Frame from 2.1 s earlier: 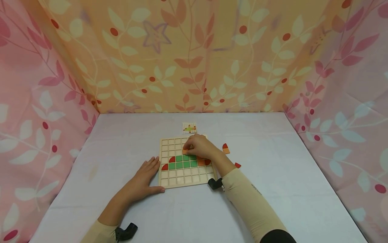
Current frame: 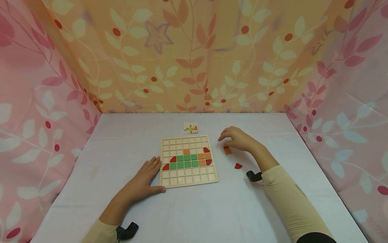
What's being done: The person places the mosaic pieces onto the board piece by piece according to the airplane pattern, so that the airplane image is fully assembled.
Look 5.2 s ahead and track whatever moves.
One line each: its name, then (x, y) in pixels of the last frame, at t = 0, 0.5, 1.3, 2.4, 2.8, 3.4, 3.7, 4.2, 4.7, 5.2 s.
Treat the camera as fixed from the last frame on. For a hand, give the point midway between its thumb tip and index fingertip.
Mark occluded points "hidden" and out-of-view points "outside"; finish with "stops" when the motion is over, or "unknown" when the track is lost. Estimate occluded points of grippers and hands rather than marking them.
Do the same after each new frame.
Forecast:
red quarter-circle tile: (226, 147) (226, 147) (226, 147) (213, 139) (203, 138) (191, 140) (188, 142) (186, 144) stops
right hand: (221, 143) (226, 146) (226, 148) (212, 140) (202, 139) (191, 141) (187, 141) (184, 144) stops

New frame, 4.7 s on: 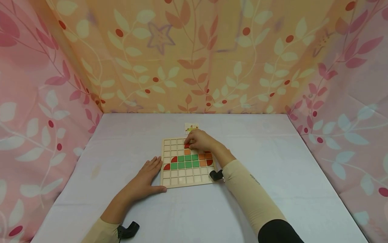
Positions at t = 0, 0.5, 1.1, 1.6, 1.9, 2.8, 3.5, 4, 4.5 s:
right hand: (185, 146) (185, 147) (190, 144) (202, 144) (209, 146) (222, 150) (228, 152) stops

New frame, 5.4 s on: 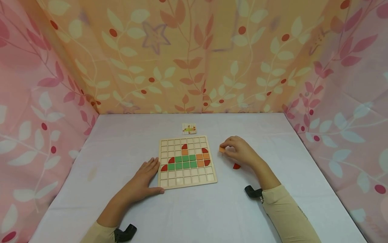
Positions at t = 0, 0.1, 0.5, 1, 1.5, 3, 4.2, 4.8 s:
orange square tile: (222, 150) (221, 150) (210, 150) (196, 157) (190, 165) (186, 173) stops
right hand: (222, 151) (221, 151) (209, 152) (194, 159) (186, 167) (183, 175) (226, 162) (235, 166)

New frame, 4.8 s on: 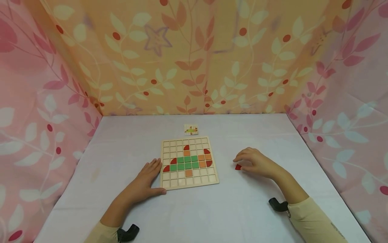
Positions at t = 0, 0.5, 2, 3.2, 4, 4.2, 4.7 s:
red quarter-circle tile: (238, 167) (239, 168) (236, 164) (208, 163) (193, 170) (192, 172) (190, 177)
right hand: (237, 167) (240, 169) (237, 167) (209, 165) (194, 172) (193, 174) (191, 179)

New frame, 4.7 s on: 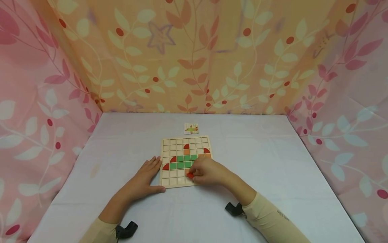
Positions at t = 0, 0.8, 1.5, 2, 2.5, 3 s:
right hand: (191, 178) (190, 181) (189, 181) (191, 179) (195, 169) (206, 158)

